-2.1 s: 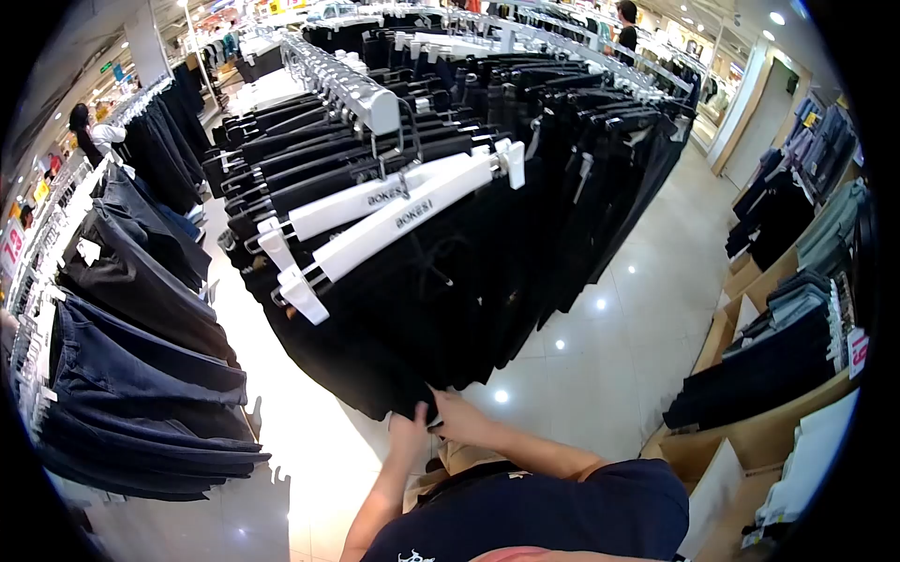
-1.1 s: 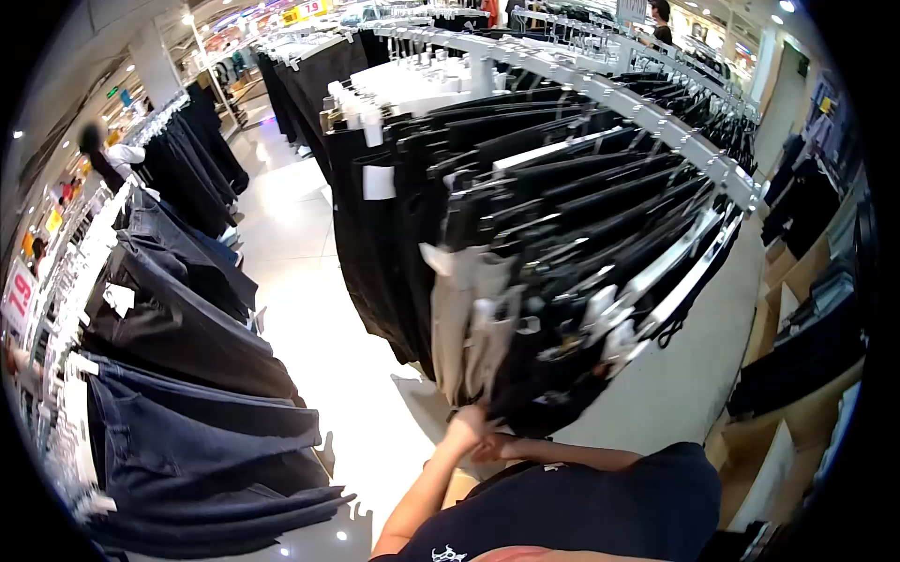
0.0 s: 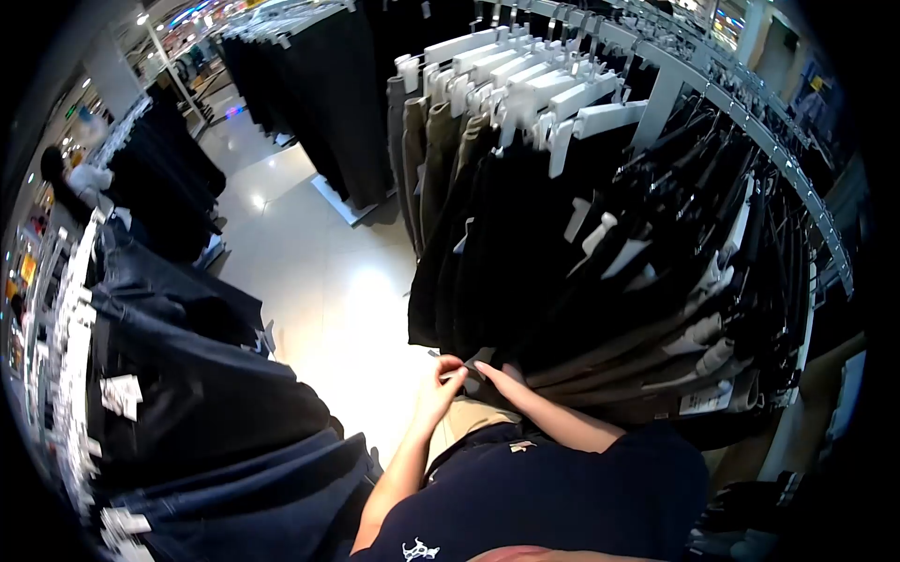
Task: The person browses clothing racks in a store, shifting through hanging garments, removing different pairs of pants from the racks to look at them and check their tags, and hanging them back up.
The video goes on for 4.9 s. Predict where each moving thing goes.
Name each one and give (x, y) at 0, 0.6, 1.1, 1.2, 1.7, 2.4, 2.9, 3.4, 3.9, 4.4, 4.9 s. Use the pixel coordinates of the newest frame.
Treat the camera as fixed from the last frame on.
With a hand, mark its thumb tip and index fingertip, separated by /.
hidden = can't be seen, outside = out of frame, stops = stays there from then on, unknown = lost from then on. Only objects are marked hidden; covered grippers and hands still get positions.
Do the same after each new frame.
black pants with small white logo: (598, 309) (624, 353) (588, 370) (593, 374) (586, 363) (585, 372) (581, 370) (585, 372) (560, 341) (569, 267) (569, 267)
left hand: (464, 371)/(459, 363) (439, 235)/(438, 228) (434, 213)/(427, 223) (436, 214)/(434, 220) (449, 235)/(439, 250) (445, 252)/(432, 264) (491, 277)/(515, 288) (562, 282)/(575, 259) (537, 253)/(540, 230) (528, 250)/(528, 236) (528, 248)/(525, 228)
right hand: (474, 371)/(488, 362) (553, 364)/(551, 368) (595, 418)/(596, 414) (597, 424)/(599, 420) (576, 410)/(589, 413) (627, 383)/(632, 376) (632, 383)/(649, 378) (632, 394)/(647, 394) (600, 363)/(611, 362) (546, 311)/(592, 303) (588, 344)/(621, 342)

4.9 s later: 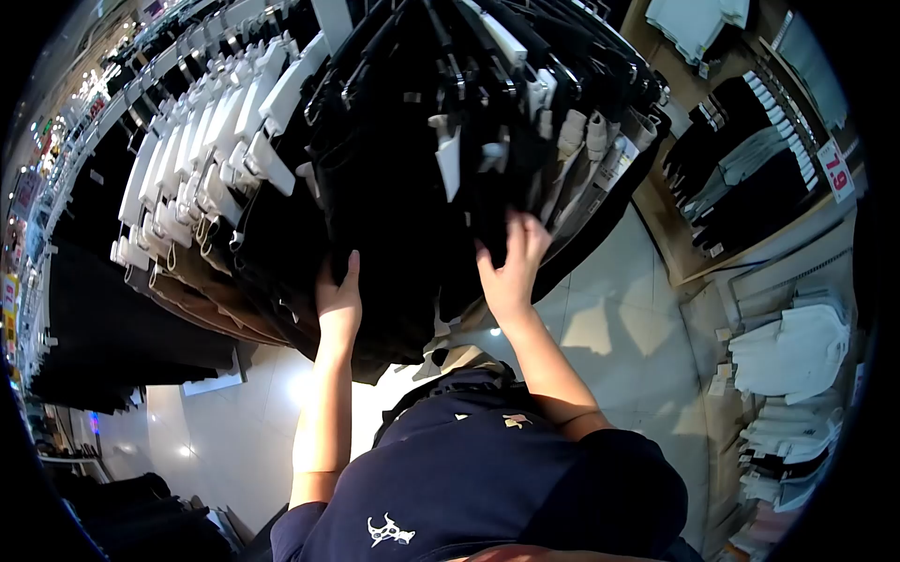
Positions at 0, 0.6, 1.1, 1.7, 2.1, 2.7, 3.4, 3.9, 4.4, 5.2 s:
black shorts on white hanger: hidden hidden hidden hidden (622, 214) (622, 214) (622, 214) (637, 170) (659, 167) (638, 152)
beige pants on white hanger: (539, 183) (539, 183) (522, 224) (561, 247) (541, 227) (464, 228) (498, 228) stops
left hand: (358, 251)/(336, 239) (395, 224)/(385, 221) (383, 221)/(366, 219) (383, 230)/(367, 229) (465, 329)/(466, 301) (439, 248)/(440, 244) (455, 321)/(453, 316) (602, 267)/(603, 257) (599, 208)/(568, 179) (614, 201)/(607, 205)
right hand: (487, 243)/(507, 212) (470, 280)/(460, 273) (545, 224)/(552, 212) (605, 231)/(607, 218) (530, 254)/(536, 264) (503, 343)/(495, 336) (532, 354)/(535, 340) (614, 198)/(626, 183) (649, 182)/(641, 174) (627, 187)/(620, 191)

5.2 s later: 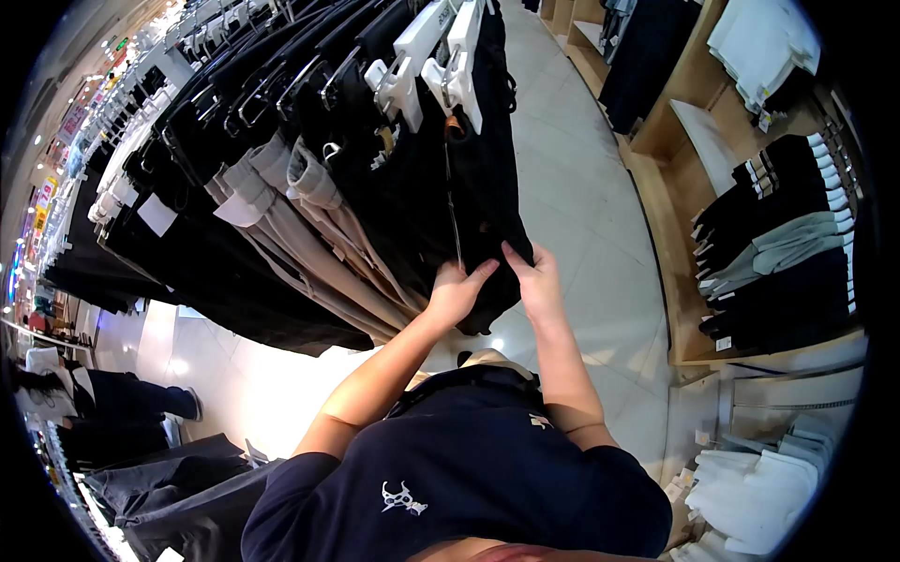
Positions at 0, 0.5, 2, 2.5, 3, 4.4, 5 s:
black shorts on white hanger: (489, 197) (496, 209) (524, 178) (533, 176) (476, 194) hidden hidden
left hand: (491, 258)/(491, 260) (400, 274)/(407, 263) (403, 252)/(404, 236) (362, 240)/(346, 232) (432, 276)/(430, 275) (258, 412)/(263, 409) (299, 342)/(303, 336)
right hand: (503, 244)/(497, 248) (544, 243)/(544, 249) (523, 217)/(524, 217) (539, 214)/(539, 210) (460, 280)/(467, 274) (288, 298)/(298, 294) (347, 357)/(354, 348)

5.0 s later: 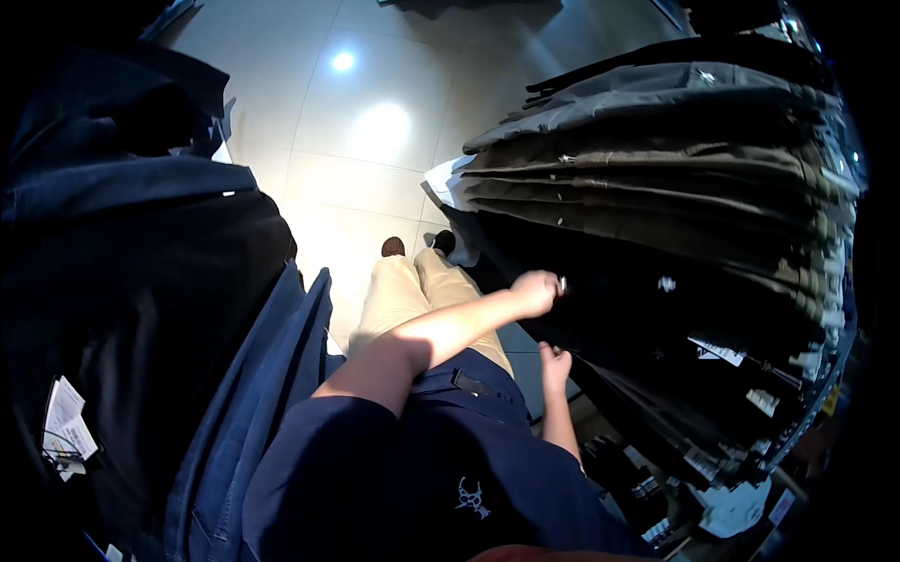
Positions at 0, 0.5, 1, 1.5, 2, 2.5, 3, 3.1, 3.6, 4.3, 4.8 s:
dark jeans on black hanger: hidden hidden hidden (714, 67) (714, 67) (714, 67) (746, 89) (748, 92) (769, 58) (765, 52) (767, 37)
left hand: (550, 297)/(556, 296) (544, 340)/(548, 324) (472, 184)/(471, 149) (610, 175)/(618, 164) outside outside outside outside (708, 21)/(715, 29) (710, 21)/(721, 37) (752, 30)/(751, 37)
right hand: (542, 342)/(548, 338) (555, 314)/(555, 315) (574, 219)/(548, 199) (546, 220)/(523, 209) (547, 233)/(554, 214) (503, 179)/(496, 156) (665, 55)/(667, 81) (671, 63)/(670, 79) (677, 0)/(685, 13) (726, 21)/(720, 21) (701, 40)/(699, 45)

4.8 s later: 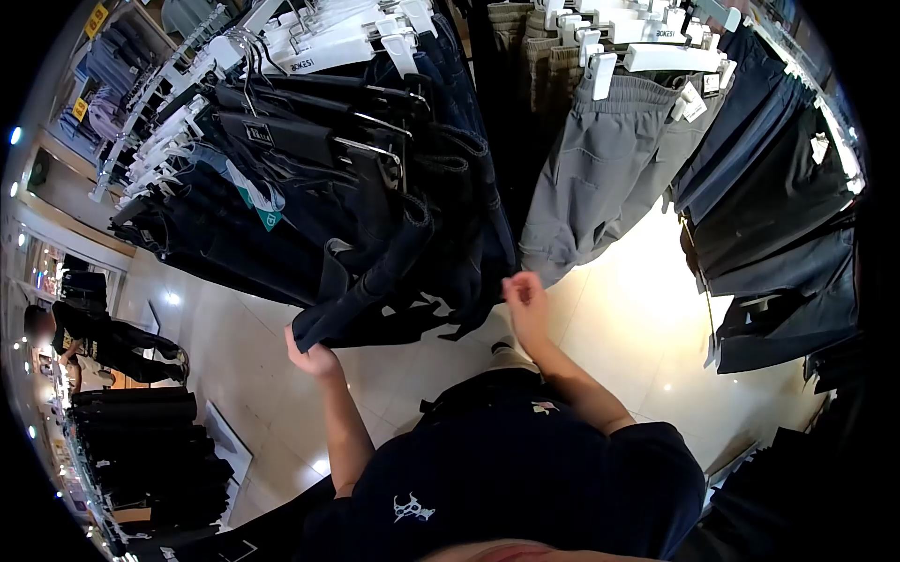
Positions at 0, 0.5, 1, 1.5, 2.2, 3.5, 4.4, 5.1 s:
dark jeans on black hanger: (352, 288) (353, 275) (339, 285) (373, 275) (390, 281) (394, 274) (391, 252) (384, 219)
dark jeans on black hanger: (457, 225) (452, 228) (491, 220) (484, 199) (495, 162) (456, 204) (434, 198) (458, 149)
left hand: (307, 330)/(310, 317) (304, 338)/(304, 325) (286, 328)/(287, 315) (341, 319)/(343, 308) (407, 318)/(397, 310) (482, 275)/(451, 267) (460, 274)/(442, 268) (470, 266)/(448, 260)
right hand: (506, 282)/(517, 272) (439, 308)/(448, 299) (523, 245)/(522, 239) (536, 233)/(526, 235) (526, 213)/(524, 194) (455, 255)/(430, 228) (361, 27)/(362, 39) (303, 46)/(333, 32)

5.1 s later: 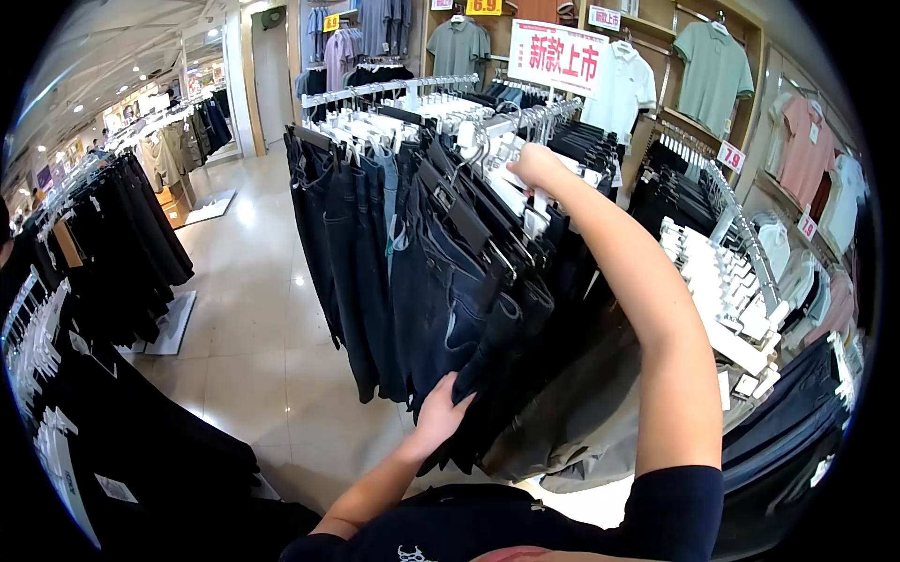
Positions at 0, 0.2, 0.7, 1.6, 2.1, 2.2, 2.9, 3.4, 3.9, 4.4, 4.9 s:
dark jeans on black hanger: (532, 312) (535, 308) (542, 321) (532, 341) (486, 225) stops
blue jeans on white hanger: (565, 260) (565, 260) (565, 260) (565, 260) (565, 260) (565, 260) (511, 206) (499, 188) (519, 203) (548, 269) (582, 369)
left hand: (472, 391)/(463, 376) (468, 392)/(457, 374) (455, 389)/(451, 369) (453, 409)/(447, 375) (393, 204)/(397, 194) (400, 169)/(403, 157) (457, 156)/(464, 159) (453, 156)/(452, 160) (451, 150)/(454, 158) (456, 150)/(456, 156) (457, 151)/(465, 160)
right hand: (501, 169)/(524, 176) (509, 166)/(531, 180) (516, 167)/(538, 185) (534, 204)/(533, 193) (533, 201)/(531, 189) (532, 194)/(531, 180) (505, 179)/(515, 186) (511, 172)/(517, 178) (528, 171)/(544, 186) (559, 226)/(572, 258) (585, 329)/(594, 362)

